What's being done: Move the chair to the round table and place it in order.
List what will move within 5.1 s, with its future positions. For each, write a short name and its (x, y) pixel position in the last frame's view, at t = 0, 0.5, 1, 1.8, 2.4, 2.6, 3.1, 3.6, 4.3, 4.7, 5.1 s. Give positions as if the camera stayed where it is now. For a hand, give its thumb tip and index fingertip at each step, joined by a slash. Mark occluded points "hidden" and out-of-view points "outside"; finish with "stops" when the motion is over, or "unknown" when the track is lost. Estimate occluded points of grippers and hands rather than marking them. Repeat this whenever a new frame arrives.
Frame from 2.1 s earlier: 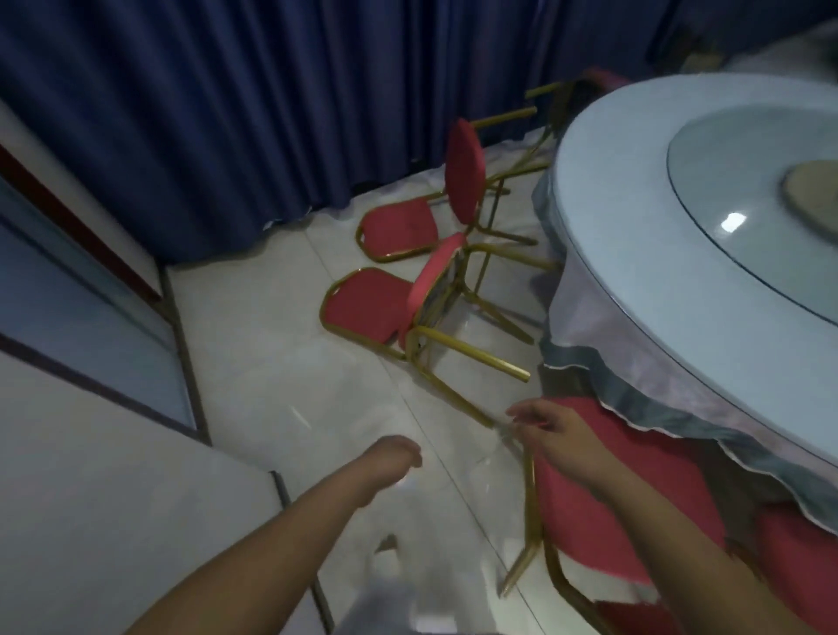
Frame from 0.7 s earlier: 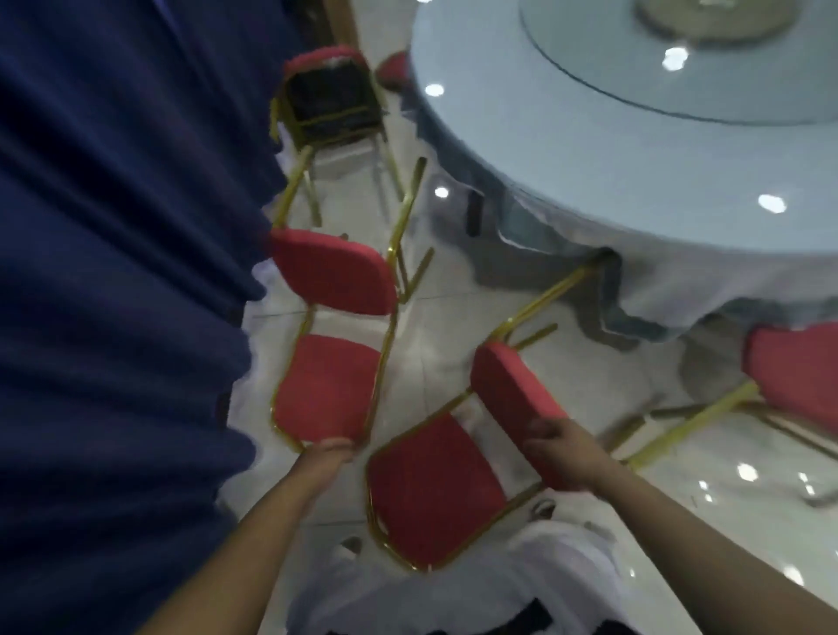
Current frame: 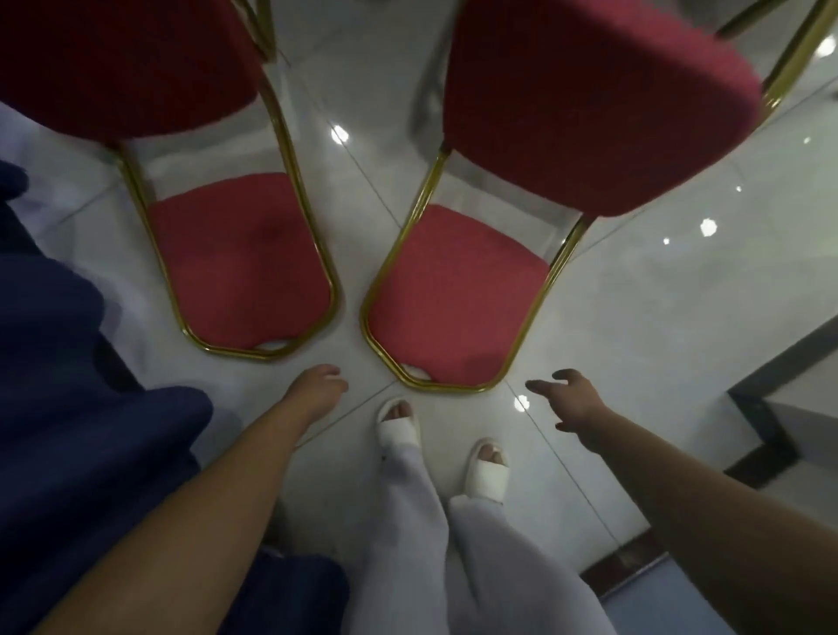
red padded chair with gold frame: (517, 196) (485, 243) (498, 268) outside outside outside (618, 19) stops
red padded chair with gold frame: (196, 157) (196, 157) (196, 157) (196, 157) (196, 157) (196, 157) (196, 157) (196, 157) (196, 157) (224, 200) (186, 180)
left hand: (346, 383)/(340, 370) (379, 293)/(374, 296) (377, 329)/(377, 328) (793, 488)/(746, 500) unknown
right hand: (526, 382)/(551, 376) (496, 346)/(496, 354) (537, 372)/(536, 391) outside unknown

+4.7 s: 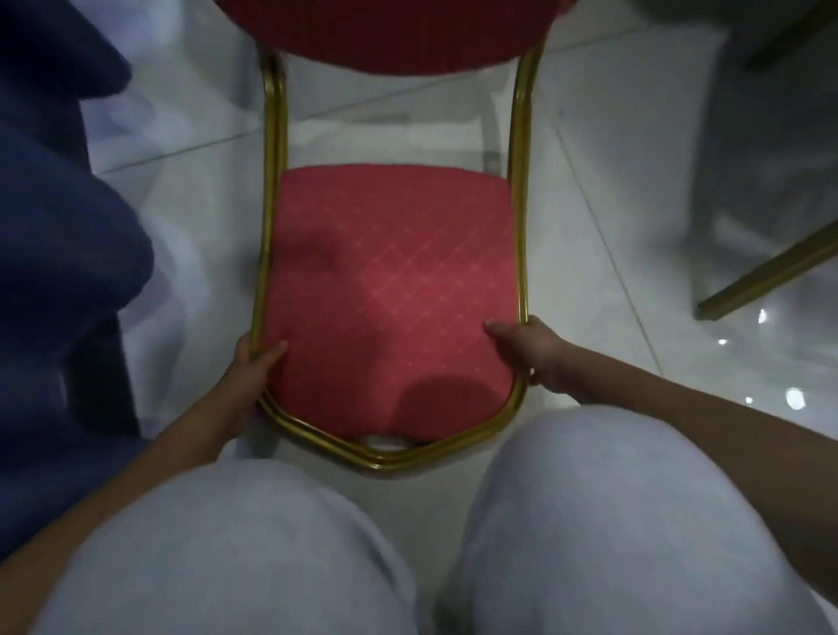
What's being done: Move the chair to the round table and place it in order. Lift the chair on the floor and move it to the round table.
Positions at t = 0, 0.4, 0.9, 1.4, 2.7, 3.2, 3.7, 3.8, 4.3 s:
red padded chair with gold frame: (393, 196) (453, 102) hidden hidden hidden hidden hidden hidden hidden
left hand: (289, 341)/(275, 332) (220, 365)/(214, 321) unknown
right hand: (484, 321)/(498, 328) (676, 268)/(661, 315) unknown

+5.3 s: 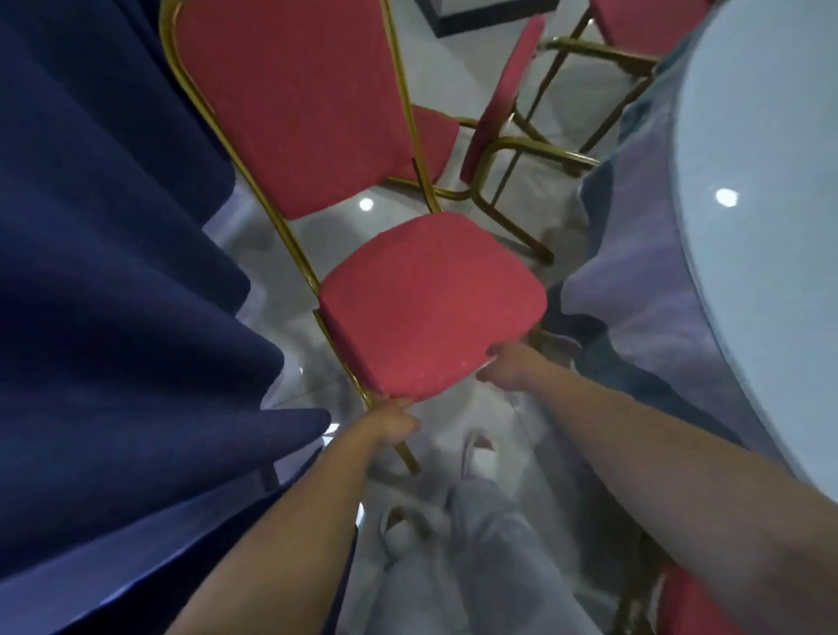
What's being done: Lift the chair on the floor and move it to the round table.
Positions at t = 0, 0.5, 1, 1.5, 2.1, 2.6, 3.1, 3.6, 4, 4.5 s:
red padded chair with gold frame: (393, 262) (429, 281) (455, 347) (435, 349) (541, 416) stops
left hand: (417, 422)/(409, 403) (375, 436)/(376, 424) (316, 183)/(244, 147) (300, 245)/(312, 245) (414, 533)/(479, 456) (392, 229)/(406, 223) (329, 52)/(344, 59) outside outside outside
right hand: (480, 374)/(485, 362) (562, 448)/(562, 422) (548, 378)/(547, 354) (381, 80)/(457, 179) (482, 321)/(508, 275) (623, 216)/(647, 206) (460, 44)/(489, 62) outside/(488, 5) outside outside/(456, 11)

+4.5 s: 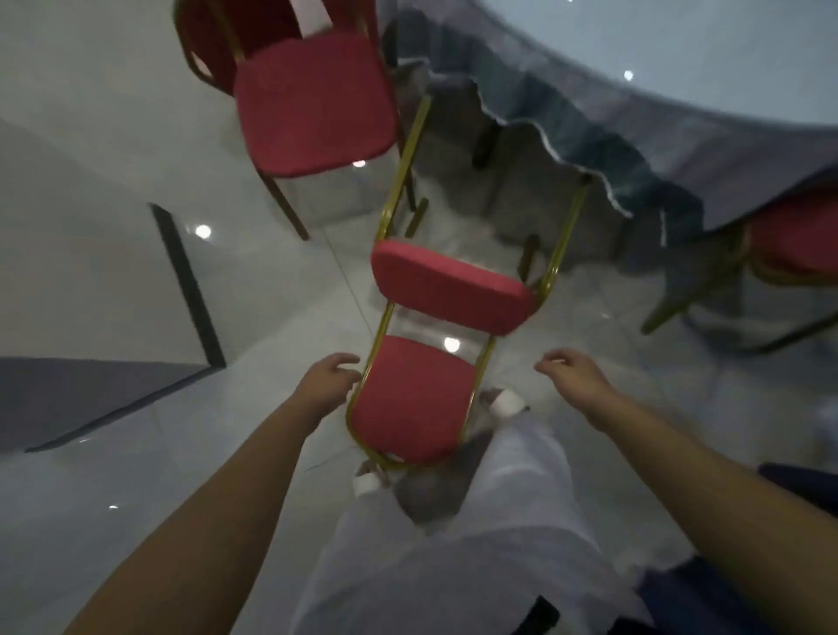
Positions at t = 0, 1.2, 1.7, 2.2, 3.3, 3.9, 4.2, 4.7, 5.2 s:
red padded chair with gold frame: (439, 334) (427, 383) (465, 365) (525, 320) (501, 209) stops
left hand: (358, 377)/(361, 366) (361, 414)/(350, 418) (359, 458)/(344, 472) (405, 380)/(400, 390) outside/(9, 11) outside outside outside outside
right hand: (534, 364)/(539, 364) (450, 422)/(460, 433) (507, 474)/(521, 492) (665, 467)/(667, 482) outside outside outside outside outside

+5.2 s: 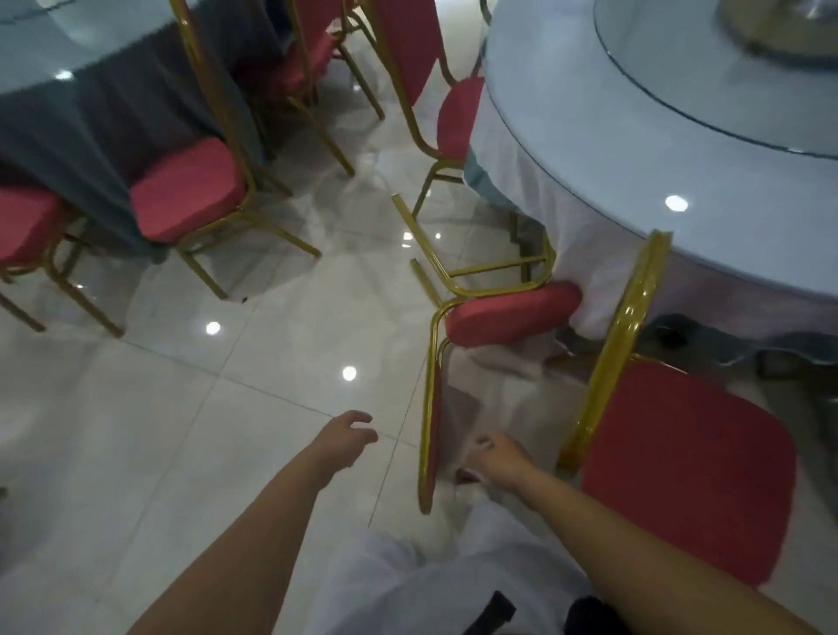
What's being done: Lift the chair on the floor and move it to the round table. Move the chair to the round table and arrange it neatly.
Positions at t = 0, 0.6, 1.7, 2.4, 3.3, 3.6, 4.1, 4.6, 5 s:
red padded chair with gold frame: (465, 334) (465, 334) (435, 348) (410, 309) (463, 258) (481, 255) (478, 246) stops
left hand: (372, 439)/(373, 424) (401, 421)/(392, 410) (358, 390)/(359, 390) (285, 312)/(295, 285) (333, 137)/(342, 162) (365, 121)/(370, 145) (420, 143)/(432, 123) (545, 333)/(618, 279) (610, 300)/(694, 259)
right hand: (466, 456)/(471, 455) (401, 489)/(429, 491) (329, 514)/(365, 476) (311, 430)/(314, 401) (377, 268)/(382, 255) (415, 249)/(414, 248) (427, 261)/(469, 236) (534, 412)/(592, 396) (564, 434)/(600, 395)

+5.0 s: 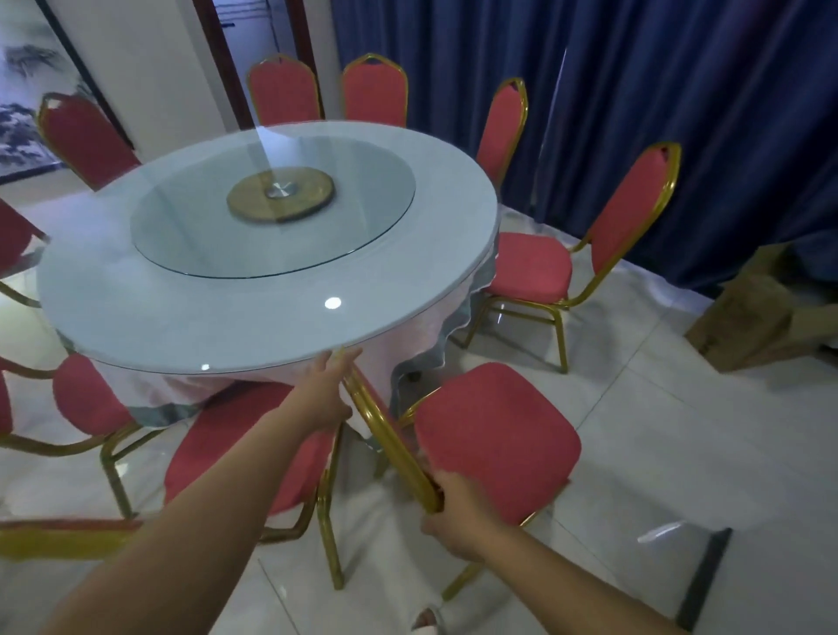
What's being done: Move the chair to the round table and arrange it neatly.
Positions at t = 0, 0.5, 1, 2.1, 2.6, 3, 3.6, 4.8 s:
red padded chair with gold frame: (576, 255) (576, 255) (576, 255) (576, 255) (576, 255) (576, 255) (575, 246) (526, 256)
red padded chair with gold frame: (465, 439) (491, 429) (522, 436) (556, 285) stops
left hand: (348, 413)/(359, 350) (425, 413)/(421, 402) (593, 512)/(608, 464) (615, 289)/(603, 295) (698, 236)/(693, 229) (697, 193)/(663, 180) (687, 161)/(660, 148) (637, 180)/(623, 179)
right hand: (421, 522)/(409, 470) (582, 507)/(547, 476) (693, 436)/(709, 387) (665, 276)/(652, 272) (758, 221)/(748, 220) (729, 167)/(719, 165) (680, 139)/(657, 127) (608, 155)/(606, 156)

